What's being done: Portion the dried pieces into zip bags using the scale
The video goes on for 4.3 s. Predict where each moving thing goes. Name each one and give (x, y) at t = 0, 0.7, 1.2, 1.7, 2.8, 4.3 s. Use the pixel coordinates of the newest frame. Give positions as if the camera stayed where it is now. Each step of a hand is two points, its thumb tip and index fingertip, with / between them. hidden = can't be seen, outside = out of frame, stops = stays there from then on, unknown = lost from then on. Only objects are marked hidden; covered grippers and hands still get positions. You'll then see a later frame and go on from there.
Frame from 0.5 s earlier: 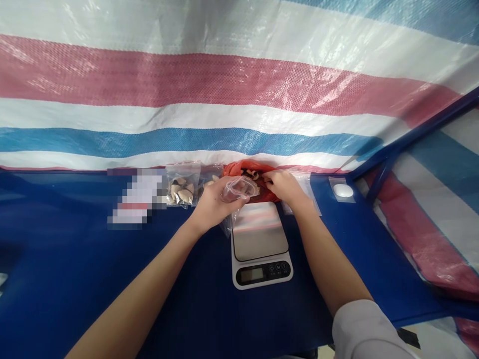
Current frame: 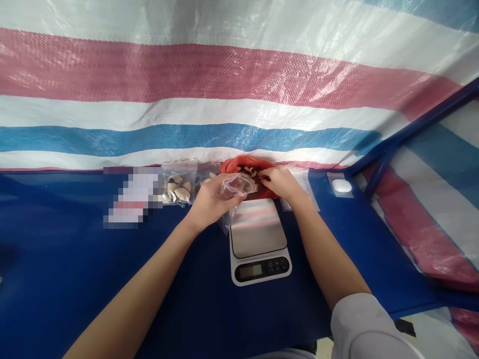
left hand: (247, 196)/(243, 179) (246, 198)/(246, 181) (247, 200)/(248, 189) (243, 197)/(241, 178) (245, 195)/(241, 179) (246, 200)/(243, 191)
right hand: (262, 178)/(257, 179) (251, 181)/(244, 178) (243, 192)/(231, 196) (263, 177)/(253, 176) (256, 184)/(248, 184) (241, 188)/(229, 194)

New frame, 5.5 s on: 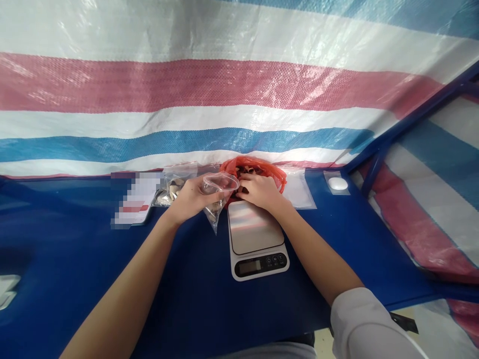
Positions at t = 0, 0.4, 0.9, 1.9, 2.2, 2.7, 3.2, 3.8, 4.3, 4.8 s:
clear zip bag: (217, 200) (218, 201) (220, 202) (229, 199) (230, 203) (229, 201) (232, 202) (253, 212) (259, 214) (258, 212)
left hand: (232, 194)/(230, 183) (232, 194)/(230, 182) (234, 196)/(233, 183) (244, 202)/(243, 187) (248, 206)/(247, 195) (247, 204)/(245, 192) (250, 204)/(246, 192) (244, 228)/(240, 199) (248, 229)/(244, 205) (218, 229)/(218, 209)
right hand: (237, 192)/(237, 189) (251, 189)/(242, 192) (247, 186)/(248, 186) (249, 191)/(246, 191) unknown

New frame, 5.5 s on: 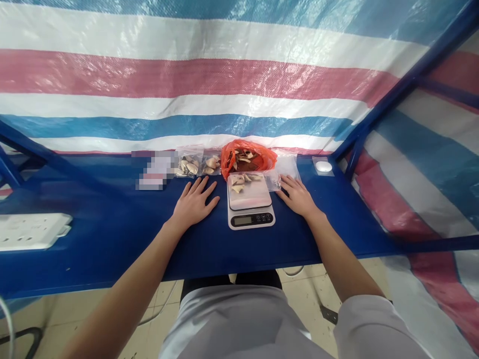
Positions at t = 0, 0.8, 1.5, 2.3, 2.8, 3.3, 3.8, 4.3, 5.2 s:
left hand: (217, 197)/(215, 182) (217, 197)/(215, 182) (217, 193)/(217, 180) (238, 195)/(244, 184) (244, 172)/(245, 166) (253, 160)/(255, 164) (246, 158)/(241, 164) (238, 158)/(234, 163) (242, 159)/(243, 165)
right hand: (277, 191)/(275, 180) (277, 190)/(275, 180) (281, 186)/(278, 176) (272, 187)/(272, 187) (266, 172)/(262, 169) (261, 160)/(256, 163) (261, 157)/(259, 154) (258, 159)/(257, 160) (260, 158)/(259, 161)

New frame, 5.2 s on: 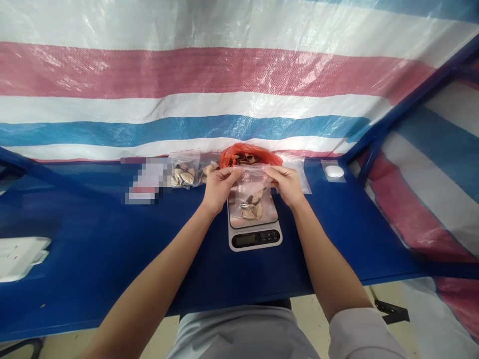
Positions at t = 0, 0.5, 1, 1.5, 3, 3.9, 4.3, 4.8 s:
clear zip bag: (249, 196) (249, 200) (249, 203) (249, 202) (251, 202) (252, 206) stops
left hand: (244, 171)/(245, 176) (236, 173)/(236, 176) (236, 176)/(235, 178) (236, 178)/(235, 181) (247, 177)/(245, 178) (244, 183)/(245, 181) (250, 184)/(249, 182) (249, 184)/(248, 182)
right hand: (265, 170)/(263, 171) (263, 172)/(262, 175) (262, 175)/(262, 179) (263, 174)/(260, 178) (260, 175)/(260, 178) (257, 178)/(257, 179) (257, 180)/(257, 182) (258, 180)/(258, 184)

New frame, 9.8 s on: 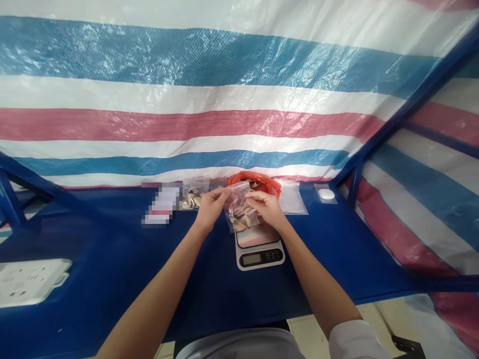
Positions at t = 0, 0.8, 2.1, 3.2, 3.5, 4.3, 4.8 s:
clear zip bag: (242, 206) (211, 188) (210, 193) (217, 191) stops
left hand: (234, 188)/(235, 193) (200, 199)/(203, 194) (200, 202)/(204, 193) (226, 218)/(228, 210) (232, 225)/(233, 213) (228, 223)/(228, 211) (227, 224)/(226, 210)
right hand: (246, 200)/(244, 197) (221, 181)/(217, 180) (211, 202)/(207, 190) (265, 212)/(259, 205) (287, 213)/(283, 205) (283, 212)/(281, 202) (283, 208)/(279, 206)

